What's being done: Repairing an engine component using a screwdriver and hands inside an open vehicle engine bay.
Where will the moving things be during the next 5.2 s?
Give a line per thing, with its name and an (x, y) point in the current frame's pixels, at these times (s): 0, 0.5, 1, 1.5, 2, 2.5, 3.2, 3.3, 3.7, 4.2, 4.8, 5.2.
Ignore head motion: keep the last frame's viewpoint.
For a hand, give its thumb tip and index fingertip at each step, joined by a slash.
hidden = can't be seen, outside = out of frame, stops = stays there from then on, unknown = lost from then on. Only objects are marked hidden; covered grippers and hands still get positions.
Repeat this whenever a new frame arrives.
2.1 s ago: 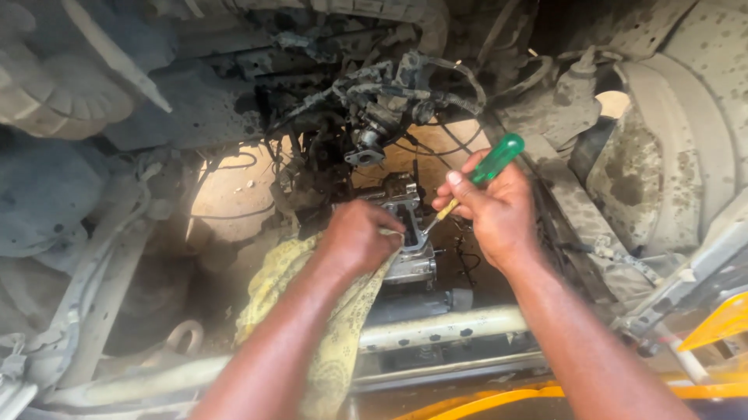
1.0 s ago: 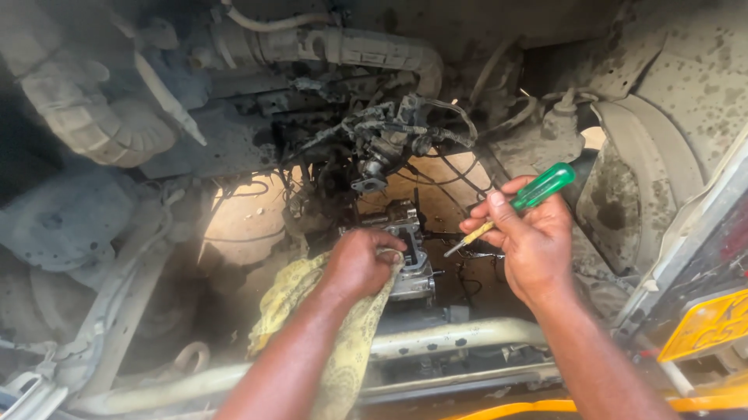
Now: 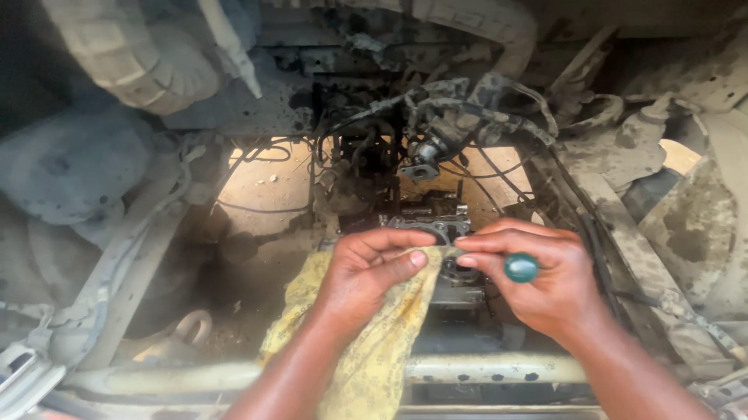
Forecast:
green-handled screwdriver: (521, 270) (571, 315) (560, 288) (543, 401) (601, 343) (599, 318) (435, 232) (475, 240) (663, 192) (529, 295) (416, 383) (497, 266)
yellow patterned rag: (368, 344) (317, 327) (319, 335) (284, 348) (312, 342) (310, 350) (333, 342) (254, 345) (411, 320) (418, 300) (298, 379) (258, 391)
left hand: (423, 257)/(430, 239) (481, 319)/(481, 302) (479, 342)/(490, 312) (475, 370)/(473, 361) (462, 394)/(476, 357) (475, 389)/(477, 364) outside outside/(486, 389) (434, 367)/(433, 298) (275, 398)/(315, 329) (248, 347)/(284, 323) (72, 394)/(122, 346)
right hand: (466, 261)/(461, 247) (509, 299)/(511, 298) (517, 304)/(530, 336) (538, 364)/(493, 317) (547, 347)/(547, 355) (547, 322)/(551, 330) (395, 283)/(398, 285) (424, 275)/(418, 264) (550, 218)/(542, 208) unknown

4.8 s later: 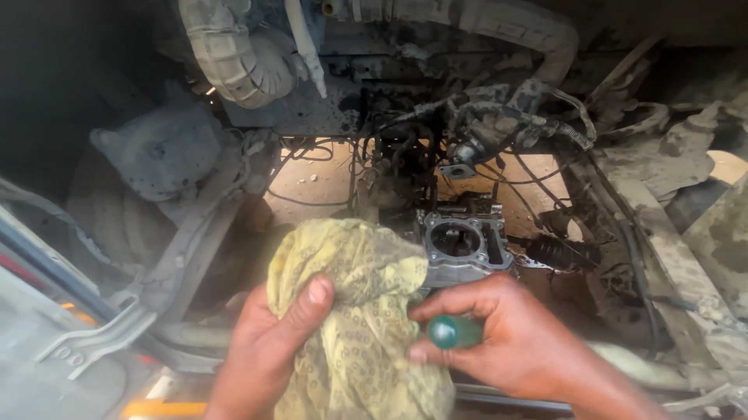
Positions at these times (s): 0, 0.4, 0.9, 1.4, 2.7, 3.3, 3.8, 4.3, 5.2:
green-handled screwdriver: (458, 333) (538, 239) (379, 412) (514, 294) (531, 247) (568, 203) (542, 228) (540, 220) (542, 230)
yellow patterned rag: (356, 321) (320, 333) (270, 377) (295, 374) (359, 313) (290, 305) (309, 300) (324, 292) (304, 304)
left hand: (319, 288)/(344, 279) (176, 319)/(207, 292) (177, 339)/(222, 321) (211, 378)/(180, 346) (291, 214)/(263, 202) (510, 228)/(508, 215) (489, 234)/(489, 237) (501, 239)/(495, 222) (500, 245)/(499, 225)
right hand: (409, 356)/(402, 314) (472, 247)/(465, 239) outside/(341, 381) (458, 295)/(452, 307) (479, 259)/(483, 257) (525, 210)/(529, 226) (501, 227)/(499, 221) (502, 214)/(517, 237) (502, 220)/(507, 224)

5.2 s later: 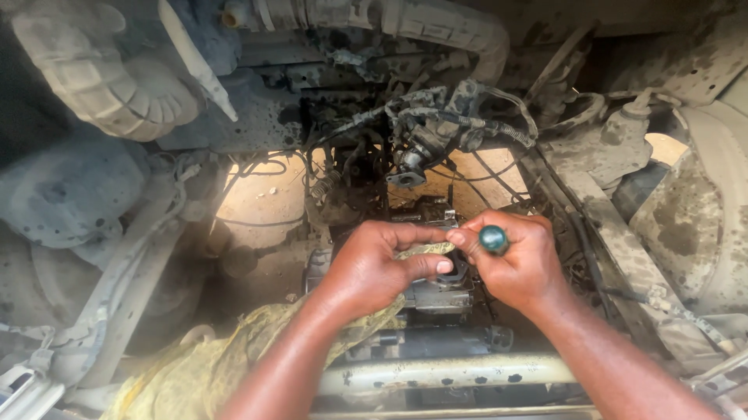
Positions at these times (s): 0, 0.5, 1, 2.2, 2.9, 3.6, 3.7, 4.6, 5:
green-handled screwdriver: (494, 241) (496, 251) (494, 247) (499, 270) (494, 263) (508, 230) (515, 225) (526, 219) (522, 218)
yellow patterned rag: (240, 362) (236, 370) (229, 376) (227, 373) (230, 357) (232, 366) (237, 364) (276, 331) (253, 354)
left hand: (450, 267)/(449, 242) (430, 246)/(431, 250) (433, 251)/(435, 241) (439, 261)/(448, 267) (434, 261)/(434, 251) (421, 261)/(430, 260) (409, 266)/(423, 264) (425, 271)/(434, 276) (434, 254)/(442, 255)
right hand: (453, 235)/(459, 238) (453, 248)/(446, 220) (450, 253)/(449, 247) (453, 257)/(443, 249) (448, 255)/(444, 247) (468, 223)/(477, 252) (476, 214)/(482, 244) (493, 206)/(496, 234) (485, 214)/(485, 214)

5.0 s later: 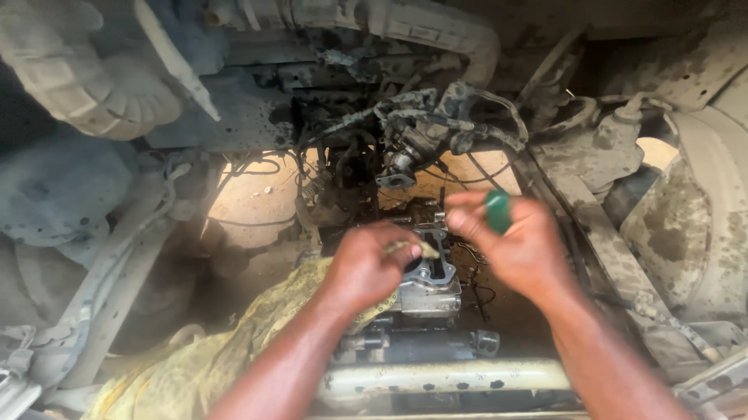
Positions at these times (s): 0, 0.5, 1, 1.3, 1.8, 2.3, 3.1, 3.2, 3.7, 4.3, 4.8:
green-handled screwdriver: (498, 217) (473, 251) (487, 227) (438, 276) (425, 365) outside (459, 412) (458, 406) stops
yellow patterned rag: (228, 356) (191, 381) (187, 390) (168, 404) outside outside outside (161, 419) (162, 410) (156, 393) (175, 390)
left hand: (412, 253)/(420, 254) (411, 254)/(415, 242) (406, 246)/(399, 231) (367, 216)/(363, 208) (363, 219)/(361, 209) (372, 219)/(370, 210) (383, 229)/(380, 219) (386, 231)/(382, 221) (397, 241)/(396, 230) (411, 286)/(421, 283) (421, 281)/(431, 259)
right hand: (460, 213)/(460, 213) (426, 244)/(427, 237) (451, 210)/(456, 241) (458, 242)/(445, 230) unknown

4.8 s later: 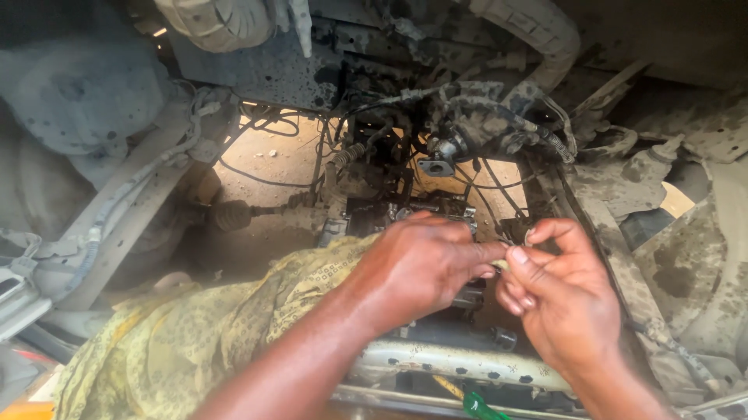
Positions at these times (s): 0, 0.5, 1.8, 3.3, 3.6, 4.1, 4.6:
yellow patterned rag: (210, 333) (206, 335) (227, 325) (301, 284) (296, 273) (289, 268) (296, 271)
left hand: (492, 276)/(502, 256) (493, 278)/(494, 275) (461, 248)/(492, 224) (469, 239)/(489, 225) (453, 229)/(482, 225) (463, 239)/(466, 242) (465, 253)/(466, 255)
right hand: (521, 255)/(530, 238) (517, 279)/(508, 256) (503, 226)/(502, 215) (482, 227)/(469, 211) (485, 219)/(474, 216) (505, 202)/(501, 203) (505, 202)/(502, 203)

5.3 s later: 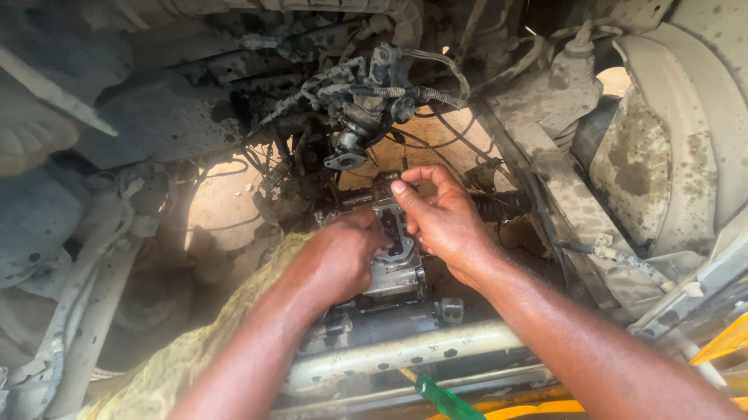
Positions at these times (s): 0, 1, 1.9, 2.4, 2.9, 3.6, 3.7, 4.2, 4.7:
yellow patterned rag: (210, 344) (210, 345) (212, 336) (181, 360) (162, 374) (144, 387) (136, 392) (149, 387) (177, 377)
left hand: (359, 258)/(386, 248) (381, 249)/(374, 236) (369, 258)/(371, 251) (346, 214)/(347, 215) (339, 211)/(345, 213) (365, 249)/(375, 245) (356, 234)/(367, 229) (285, 186)/(294, 173) (349, 219)/(349, 195)
right hand: (395, 188)/(402, 183) (395, 185)/(406, 173) (398, 185)/(412, 158) (414, 177)/(399, 179) (380, 220)/(367, 204) (395, 213)/(390, 205) (396, 206)/(389, 187) (324, 218)/(321, 207) (378, 201)/(366, 190)

